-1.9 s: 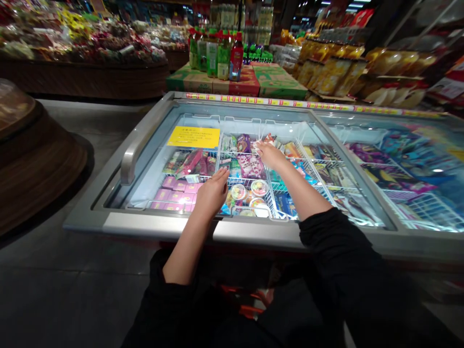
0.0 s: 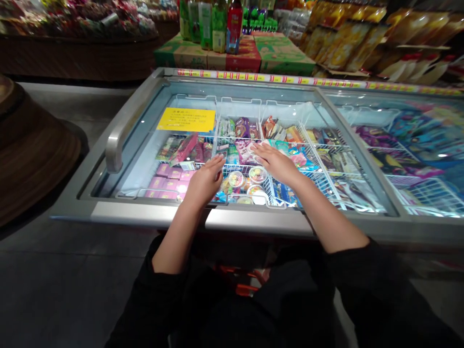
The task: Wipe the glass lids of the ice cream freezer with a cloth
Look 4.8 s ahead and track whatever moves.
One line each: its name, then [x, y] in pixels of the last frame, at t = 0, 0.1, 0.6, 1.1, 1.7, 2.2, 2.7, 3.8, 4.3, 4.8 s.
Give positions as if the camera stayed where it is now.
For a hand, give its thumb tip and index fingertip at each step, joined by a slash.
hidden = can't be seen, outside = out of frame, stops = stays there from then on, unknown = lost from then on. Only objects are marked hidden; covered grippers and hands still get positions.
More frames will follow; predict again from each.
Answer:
white cloth: [256, 150] [253, 149] [261, 163] [259, 181] [256, 192] [249, 187] [252, 179] [276, 202] [287, 216] [283, 220]
left hand: [218, 172]/[229, 161] [218, 172]/[229, 161] [218, 172]/[229, 161] [219, 172]/[229, 161] [219, 171]/[229, 161] [218, 172]/[230, 161] [218, 171]/[230, 161] [220, 172]/[230, 161] [222, 202]/[231, 186] [222, 203]/[229, 188]
right hand: [256, 159]/[246, 149] [252, 155]/[243, 145] [261, 173]/[249, 162] [259, 189]/[245, 178] [257, 201]/[240, 192] [248, 198]/[231, 191] [252, 188]/[237, 180] [275, 209]/[258, 200] [276, 223]/[257, 209] [272, 229]/[254, 216]

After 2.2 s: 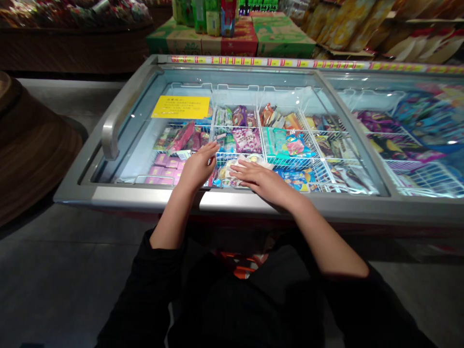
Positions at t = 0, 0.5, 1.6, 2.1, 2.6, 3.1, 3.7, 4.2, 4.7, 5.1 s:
white cloth: [242, 171] [245, 164] [268, 185] [277, 197] [273, 201] [252, 201] [234, 193] [230, 190] [235, 179] [220, 153]
left hand: [212, 158]/[224, 148] [212, 157]/[223, 147] [214, 159]/[224, 147] [216, 186]/[224, 171] [216, 187]/[223, 172] [225, 196]/[231, 177] [230, 201]/[235, 191] [228, 198]/[236, 186] [233, 187]/[243, 177] [221, 160]/[225, 148]
right hand: [241, 182]/[224, 175] [245, 173]/[230, 165] [267, 192]/[251, 184] [267, 204]/[249, 192] [263, 210]/[246, 198] [251, 210]/[244, 182] [268, 182]/[257, 162] [252, 176]/[242, 162] [253, 176]/[243, 158] [257, 174]/[250, 157]

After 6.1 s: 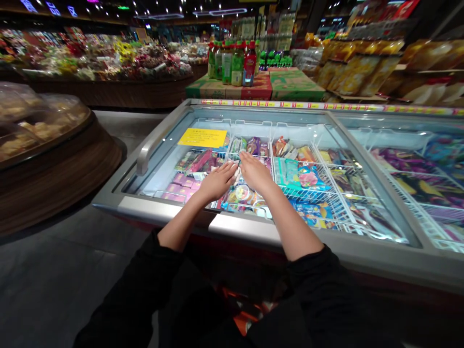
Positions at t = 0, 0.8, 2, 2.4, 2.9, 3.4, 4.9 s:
white cloth: [233, 173] [233, 159] [242, 153] [242, 155] [229, 140] [241, 137] [236, 132]
left hand: [233, 177]/[237, 167] [232, 160]/[234, 151] [241, 153]/[244, 146] [241, 155]/[245, 148] [233, 148]/[235, 142] [242, 138]/[244, 133] [238, 134]/[238, 129]
right hand: [242, 165]/[240, 154] [245, 166]/[244, 156] [249, 154]/[251, 145] [249, 154]/[254, 145] [248, 154]/[253, 145] [249, 154]/[252, 145] [250, 142]/[253, 135]

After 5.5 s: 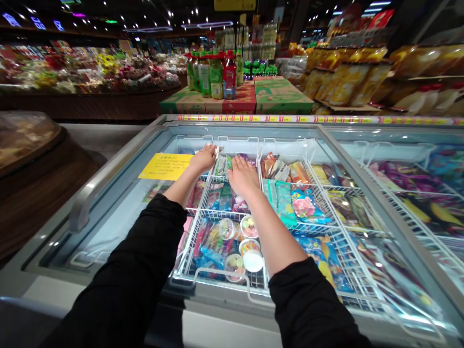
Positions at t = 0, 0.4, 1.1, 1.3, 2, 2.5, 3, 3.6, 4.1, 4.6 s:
white cloth: [215, 153] [224, 159] [220, 153] [220, 145] [222, 137] [228, 137] [221, 138] [221, 127] [231, 128] [234, 131]
left hand: [215, 152]/[218, 146] [220, 159]/[226, 151] [217, 156]/[222, 149] [219, 147]/[223, 141] [222, 139]/[225, 134] [226, 142]/[230, 136] [219, 141]/[224, 135] [221, 130]/[225, 126] [228, 129]/[231, 126] [231, 133]/[235, 129]
right hand: [229, 169]/[232, 158] [229, 170]/[232, 159] [227, 153]/[230, 145] [228, 153]/[230, 145] [228, 152]/[232, 144] [228, 152]/[232, 144] [228, 152]/[231, 145] [228, 145]/[231, 138] [231, 140]/[235, 133] [231, 141]/[236, 134]

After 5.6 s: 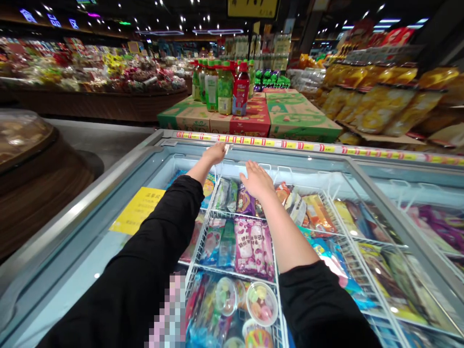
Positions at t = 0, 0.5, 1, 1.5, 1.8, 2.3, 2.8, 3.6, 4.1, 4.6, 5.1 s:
white cloth: [225, 148] [227, 155] [211, 158] [214, 165] [217, 170] [204, 164] [212, 175] [208, 175] [215, 207] [196, 225] [193, 219]
left hand: [224, 150]/[228, 147] [224, 157]/[229, 151] [207, 160]/[214, 153] unknown
right hand: [242, 173]/[247, 163] [219, 179]/[222, 168] [219, 180]/[222, 168] [223, 179]/[224, 167] [224, 179]/[225, 166] [225, 179]/[226, 165] [226, 202]/[229, 188] [224, 222]/[226, 202] [225, 221]/[227, 201] [226, 222]/[228, 201] [230, 218]/[229, 198]

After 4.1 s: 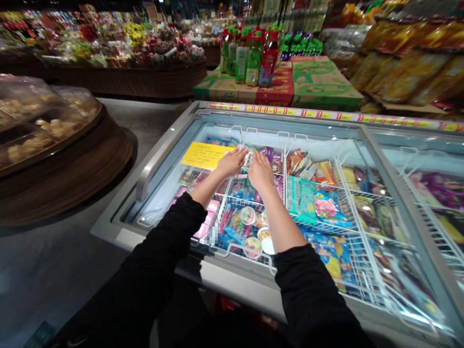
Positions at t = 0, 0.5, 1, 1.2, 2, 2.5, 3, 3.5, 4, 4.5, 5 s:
white cloth: [244, 157] [232, 165] [230, 161] [221, 164] [215, 193] [226, 195] [223, 225] [202, 228] [232, 286] [226, 277] [197, 258]
left hand: [243, 160]/[248, 151] [231, 169]/[235, 159] [229, 168]/[234, 158] [222, 172]/[226, 161] [214, 199]/[220, 183] [225, 202]/[232, 186] [221, 237]/[231, 215] [198, 239]/[207, 218] [217, 280]/[239, 276] [213, 281]/[229, 266] [190, 264]/[188, 240]
right hand: [251, 163]/[252, 152] [253, 164]/[253, 153] [255, 163]/[254, 151] [253, 164]/[251, 152] [246, 201]/[251, 185] [248, 201]/[249, 185] [248, 202]/[248, 185] [248, 201]/[248, 182] [248, 204]/[249, 184] [251, 200]/[252, 182] [206, 263]/[207, 237]

